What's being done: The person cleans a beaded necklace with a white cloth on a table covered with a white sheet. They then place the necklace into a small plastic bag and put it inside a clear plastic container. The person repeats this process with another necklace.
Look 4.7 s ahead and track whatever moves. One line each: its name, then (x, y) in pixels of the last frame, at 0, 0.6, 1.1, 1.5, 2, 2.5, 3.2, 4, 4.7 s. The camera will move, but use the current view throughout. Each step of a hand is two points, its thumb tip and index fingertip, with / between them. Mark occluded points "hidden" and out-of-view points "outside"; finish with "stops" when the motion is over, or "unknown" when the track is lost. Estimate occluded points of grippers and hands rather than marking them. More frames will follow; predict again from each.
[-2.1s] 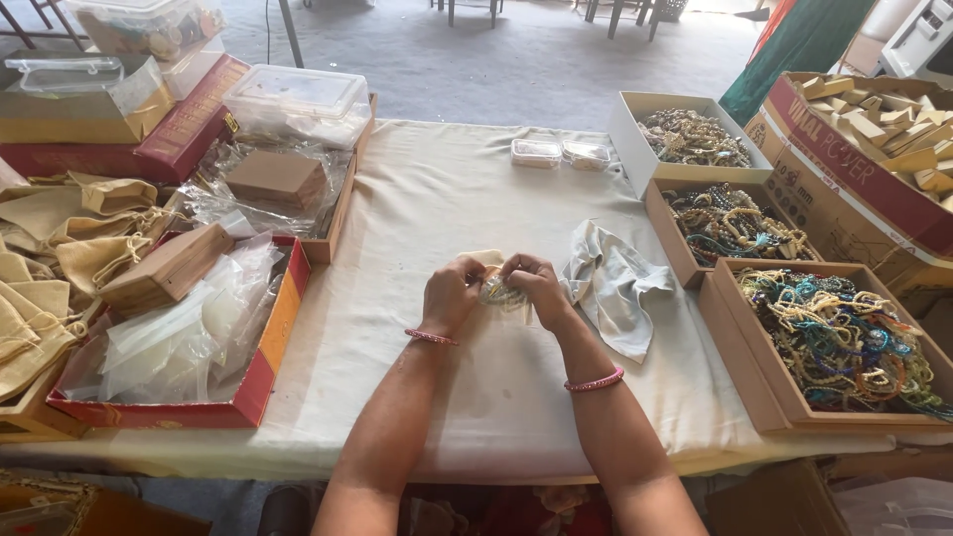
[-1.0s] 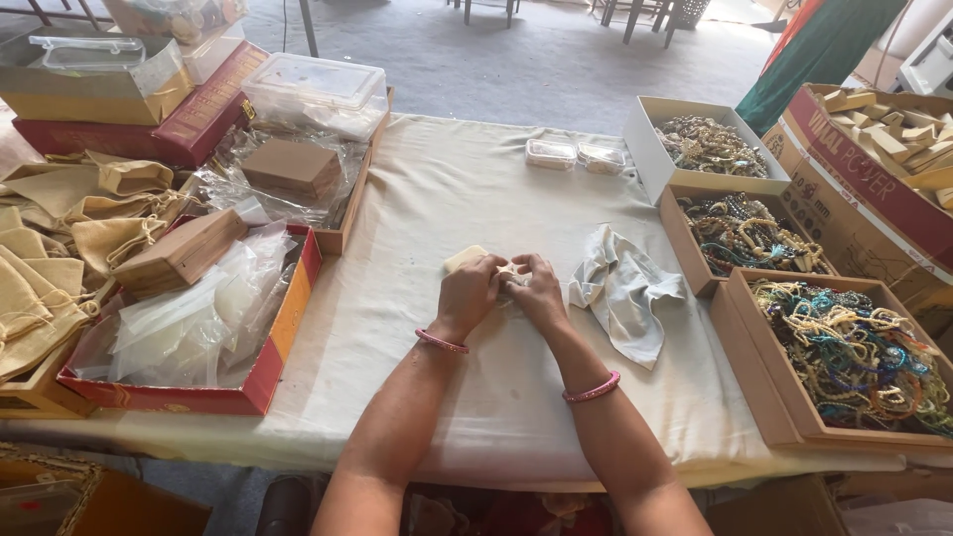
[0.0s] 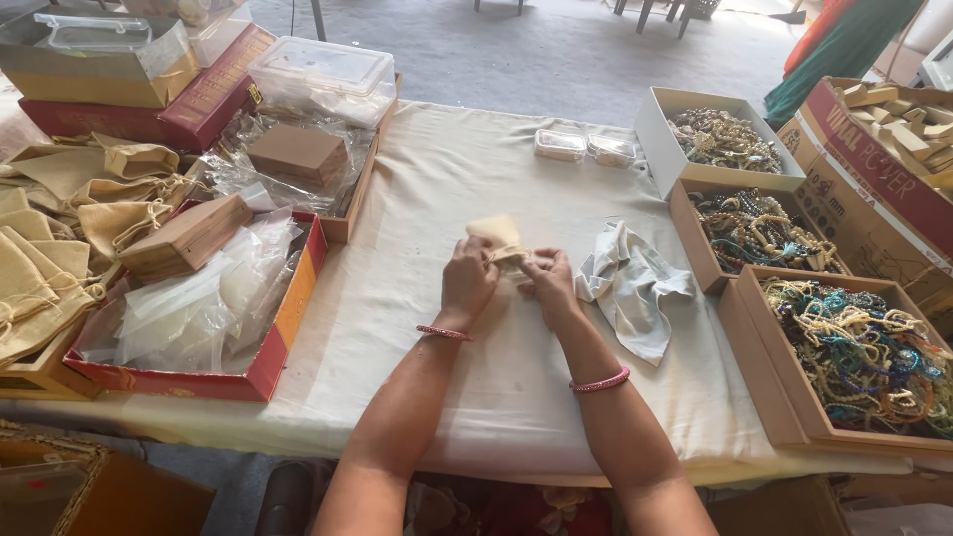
beige cloth pouch: (496, 237) (490, 237) (498, 243) (499, 251) (514, 244) (515, 243) (502, 245) (503, 244) (506, 255)
left hand: (493, 262)/(492, 248) (492, 264)/(498, 260) (501, 270)/(499, 251) (515, 270)/(505, 251) (488, 270)/(493, 257) (498, 267)/(499, 259) (489, 261)/(496, 247) (499, 263)/(498, 246) (501, 270)/(498, 256)
right hand: (523, 259)/(536, 250) (518, 267)/(529, 238) (524, 254)/(537, 250) (519, 255)/(541, 247) (513, 281)/(513, 260) (505, 282)/(514, 261) (516, 258)/(509, 248) (507, 265)/(503, 247) (501, 276)/(514, 254)

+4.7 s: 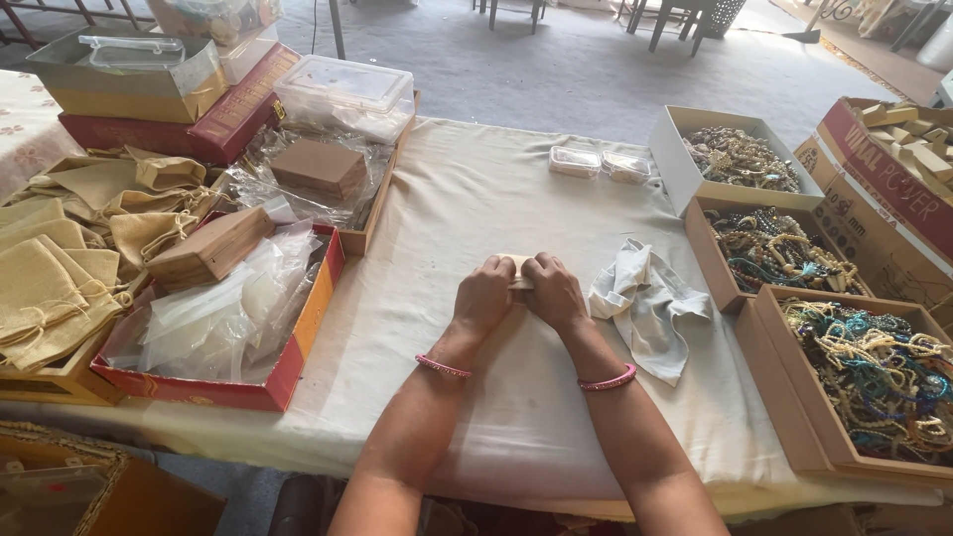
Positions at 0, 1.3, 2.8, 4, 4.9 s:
beige cloth pouch: (517, 270) (496, 269) (517, 276) (482, 271) (578, 274)
left hand: (512, 285)/(509, 270) (507, 293)/(500, 287) (469, 247)/(469, 244) outside (473, 252)/(493, 227)
right hand: (512, 291)/(525, 269) (506, 300)/(502, 256) (473, 313)/(484, 262) (472, 292)/(479, 250) (557, 274)/(555, 259)

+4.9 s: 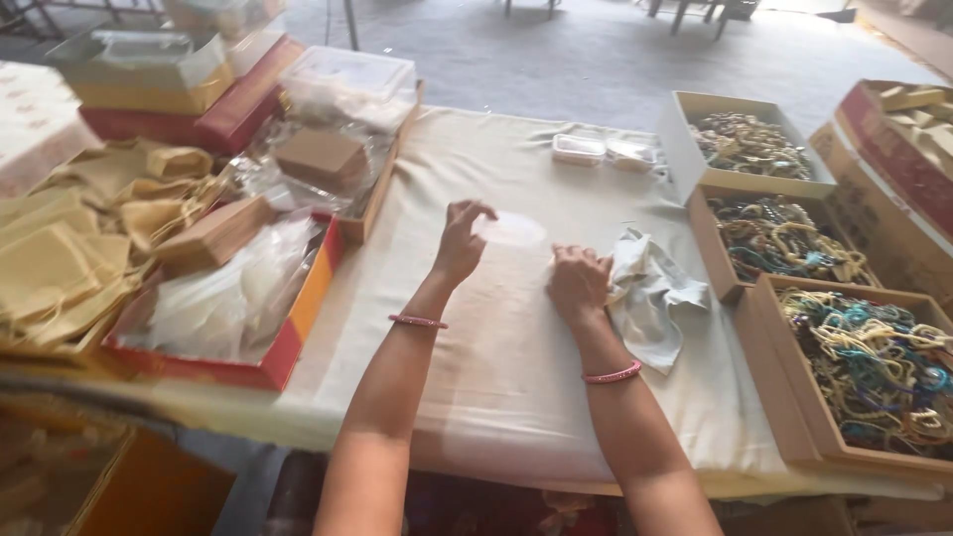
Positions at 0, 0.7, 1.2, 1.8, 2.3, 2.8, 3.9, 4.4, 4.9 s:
beige cloth pouch: (578, 264) (599, 272) (572, 266) (534, 243) (512, 274) (516, 280) stops
small clear plastic container: (511, 232) (502, 248) (514, 254) (518, 265) (516, 268) (520, 270) (514, 265) (518, 269) (519, 273)
left hand: (475, 240)/(493, 216) (507, 261)/(493, 230) (506, 286)/(506, 224) (511, 302)/(502, 221) (513, 261)/(505, 251) (509, 263)/(501, 260) (508, 274)/(518, 234) (512, 278)/(503, 244) (506, 268)/(500, 266)
right hand: (558, 264)/(557, 249) (523, 261)/(525, 241) (584, 239)/(598, 231) (547, 235)/(560, 235) (528, 255)/(530, 243) (530, 266)/(530, 268) (511, 283)/(508, 274) (529, 274)/(523, 265) (546, 281)/(514, 268)

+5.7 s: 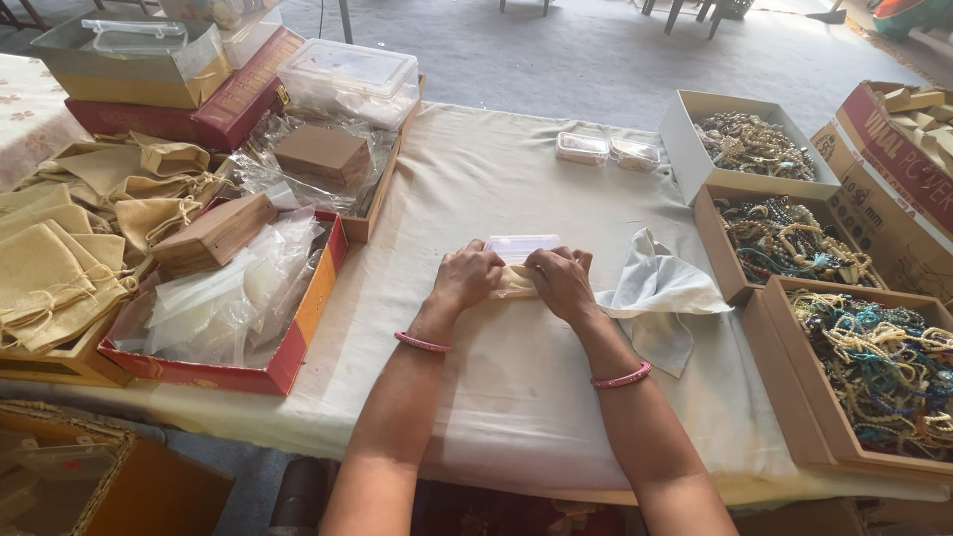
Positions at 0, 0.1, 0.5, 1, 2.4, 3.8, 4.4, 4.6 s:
small clear plastic container: (520, 271) (520, 272) (521, 285) (530, 287) (536, 180) (514, 129) stops
left hand: (499, 267)/(500, 267) (499, 268)/(500, 266) (520, 280)/(502, 268) (523, 332)/(526, 256) (550, 315)/(547, 259) (548, 323)/(546, 279) stops
right hand: (530, 268)/(529, 267) (530, 269)/(528, 266) (547, 257)/(551, 247) (552, 256)/(540, 261) (535, 192)/(526, 176) (529, 149)/(540, 130) (576, 155)/(589, 142) (553, 151)/(577, 133)

